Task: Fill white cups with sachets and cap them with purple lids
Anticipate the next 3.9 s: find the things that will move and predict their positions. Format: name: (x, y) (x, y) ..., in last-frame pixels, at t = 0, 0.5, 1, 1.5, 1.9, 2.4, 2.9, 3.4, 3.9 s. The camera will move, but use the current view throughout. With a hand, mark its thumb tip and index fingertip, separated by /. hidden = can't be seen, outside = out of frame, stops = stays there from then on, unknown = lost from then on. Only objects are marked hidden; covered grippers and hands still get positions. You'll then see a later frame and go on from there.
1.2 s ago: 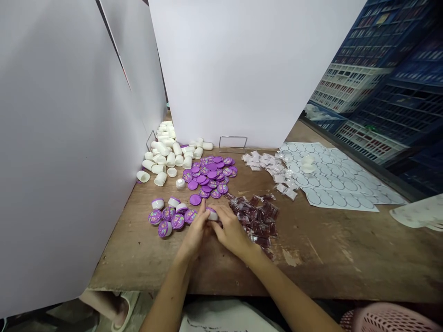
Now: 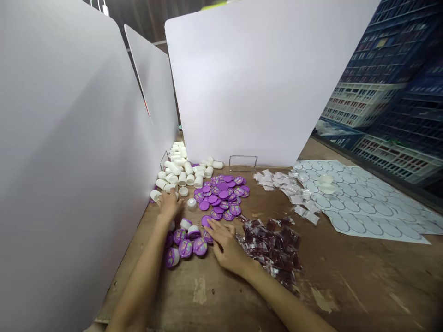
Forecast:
white cup: (208, 239) (194, 247) stops
purple lid: (208, 235) (194, 245) stops
white cup: (192, 203) (201, 197) (229, 233) (216, 233) (221, 234) (222, 236) (225, 233) (221, 227) (209, 246)
purple lid: hidden hidden hidden hidden hidden (228, 218) (224, 228) (222, 223) (208, 244)
left hand: (182, 198)/(176, 191) (203, 198)/(204, 195) (229, 222)/(232, 222) (218, 224)/(217, 225) (224, 228)/(223, 225) (228, 233)/(222, 224) (223, 228)/(222, 215) (223, 227)/(220, 226) (187, 195)/(185, 190)
right hand: (217, 240)/(202, 227) (300, 206)/(298, 205) (238, 225)/(233, 229) (247, 219)/(246, 221) (226, 222)/(221, 224) (232, 221)/(226, 215) (227, 241)/(219, 223) (226, 233)/(217, 219) (212, 252)/(204, 241)

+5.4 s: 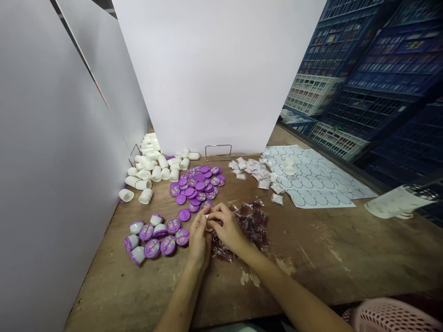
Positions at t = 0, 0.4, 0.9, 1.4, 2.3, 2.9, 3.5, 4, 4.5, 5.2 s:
white cup: (208, 222) (203, 223) (204, 225) (197, 226) (205, 217) (200, 219) (191, 232) (191, 232) (191, 232) hidden
purple lid: hidden hidden hidden (208, 209) (206, 211) (198, 212) (189, 229) stops
white cup: hidden hidden hidden hidden hidden hidden (161, 193) (153, 203) (157, 207) (210, 221)
left hand: (205, 214)/(208, 208) (197, 213)/(204, 213) (201, 216)/(207, 215) (202, 218)/(202, 212) (205, 216)/(202, 210) (197, 214)/(197, 216) (164, 197)/(162, 190) (158, 204)/(156, 195) (157, 196)/(161, 201) (202, 211)/(209, 212)
right hand: (209, 218)/(206, 221) (244, 209)/(245, 207) (206, 220)/(203, 224) (208, 210)/(207, 206) (211, 219)/(206, 213) (200, 221)/(196, 211) (177, 199)/(174, 195) (159, 196)/(158, 195) (212, 184)/(209, 179) (217, 206)/(214, 210)

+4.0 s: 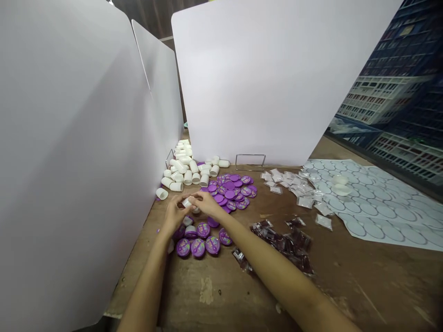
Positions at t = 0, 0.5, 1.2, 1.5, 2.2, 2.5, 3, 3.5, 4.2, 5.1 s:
white cup: (187, 203) (194, 207) (244, 230) (239, 232) (233, 233) (230, 233) (226, 230) (226, 231) (232, 230) (229, 221)
purple lid: hidden hidden hidden hidden hidden hidden hidden (238, 203) (231, 225) (229, 216)
dark red sachet: hidden hidden hidden hidden (241, 233) (229, 234) (226, 230) (226, 231) hidden hidden
left hand: (192, 205)/(190, 196) (195, 197)/(196, 202) (234, 218)/(242, 220) (233, 222)/(240, 223) unknown
right hand: (192, 197)/(191, 196) (244, 193)/(240, 187) (252, 216)/(248, 219) (248, 230)/(242, 236) (246, 227)/(244, 230) (237, 216)/(231, 217) (238, 206)/(235, 206) (240, 210)/(238, 209) (235, 235)/(225, 218) (230, 225)/(224, 211)

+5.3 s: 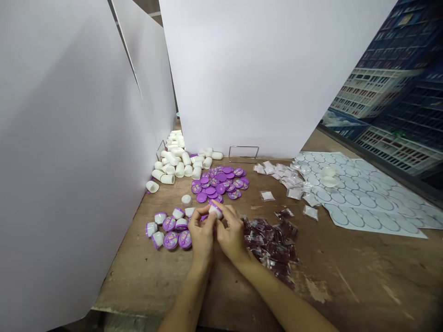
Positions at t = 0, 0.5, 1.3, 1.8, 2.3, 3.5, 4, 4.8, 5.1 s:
white cup: (215, 213) (214, 211) (215, 242) stops
purple lid: (216, 207) (214, 204) (216, 241) stops
white cup: (186, 200) (186, 200) (194, 193) (216, 208) (222, 212) (214, 217) (219, 211) (224, 226) (220, 228)
purple lid: hidden hidden hidden hidden hidden (215, 211) (222, 207) (223, 221) (220, 224)
white sachet: (267, 196) (267, 196) (265, 192) (221, 208) (225, 211) hidden hidden hidden hidden
left hand: (215, 210)/(212, 208) (212, 206)/(211, 207) (197, 190)/(197, 190) (222, 203)/(220, 201) (221, 204)/(224, 205) (210, 207)/(214, 197) (222, 210)/(218, 199) (165, 187)/(164, 180) (158, 185)/(160, 182)
right hand: (217, 215)/(212, 202) (213, 213)/(211, 202) (264, 192)/(261, 192) (245, 201)/(239, 202) (235, 204)/(233, 202) (221, 219)/(212, 206) (224, 215)/(218, 203) (224, 220)/(217, 211) (221, 231)/(213, 222)

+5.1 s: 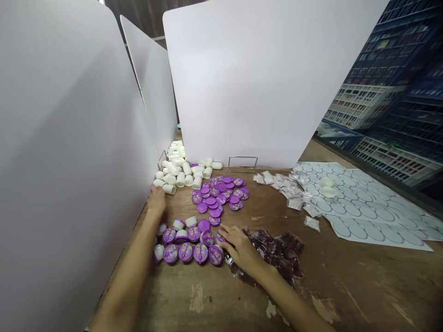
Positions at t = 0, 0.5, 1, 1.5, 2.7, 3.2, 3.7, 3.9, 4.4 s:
white cup: (162, 197) (183, 197) (172, 200) (154, 208) stops
white cup: hidden hidden (188, 197) (186, 200) (140, 226) hidden hidden hidden hidden
white cup: hidden hidden hidden (189, 209) (204, 212) stops
white sachet: (312, 223) (312, 223) (312, 223) (312, 223) (295, 220) (282, 224) (261, 235) (271, 243) hidden
left hand: (159, 195)/(161, 192) (179, 201)/(180, 197) (176, 197)/(177, 201) (188, 201)/(190, 196) (169, 204)/(164, 203) (152, 224)/(156, 218) (152, 224)/(150, 221) (151, 218)/(148, 215) (223, 231)/(225, 237)
right hand: (223, 244)/(214, 234) (190, 202)/(187, 200) (195, 195)/(193, 195) (189, 198)/(189, 199) (301, 222)/(299, 224) (285, 224)/(286, 225) (264, 232)/(264, 234) (271, 239)/(272, 241) (221, 240)/(214, 240)

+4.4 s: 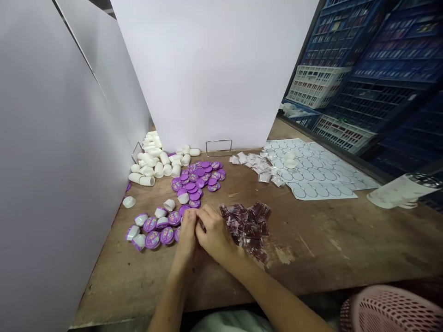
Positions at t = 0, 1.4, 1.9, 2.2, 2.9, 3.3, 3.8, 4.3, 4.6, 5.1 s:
white cup: (129, 202) (129, 202) (129, 202) (129, 202) (129, 202) (129, 202) (129, 202) (146, 199) (156, 196) (175, 193)
white cup: hidden (182, 206) (190, 206) (190, 204) (184, 196) (179, 193) (165, 196) (134, 195) stops
purple lid: hidden (209, 186) (193, 203) (191, 202) (191, 196) (186, 192) (174, 195) (140, 195) stops
left hand: (195, 210)/(199, 215) (190, 203)/(189, 200) (193, 199)/(197, 196) (197, 202)/(196, 193) (195, 200)/(191, 200) (190, 201)/(185, 200) (176, 198)/(175, 192) (140, 200)/(140, 198) (136, 200)/(139, 195) (173, 188)/(178, 191)
right hand: (195, 217)/(189, 219) (214, 182)/(211, 183) (198, 199)/(193, 200) (202, 202)/(192, 196) (197, 204)/(191, 195) (193, 203)/(187, 192) (180, 202)/(173, 195) (189, 193)/(183, 192) (221, 174)/(219, 173) (233, 163)/(231, 164)

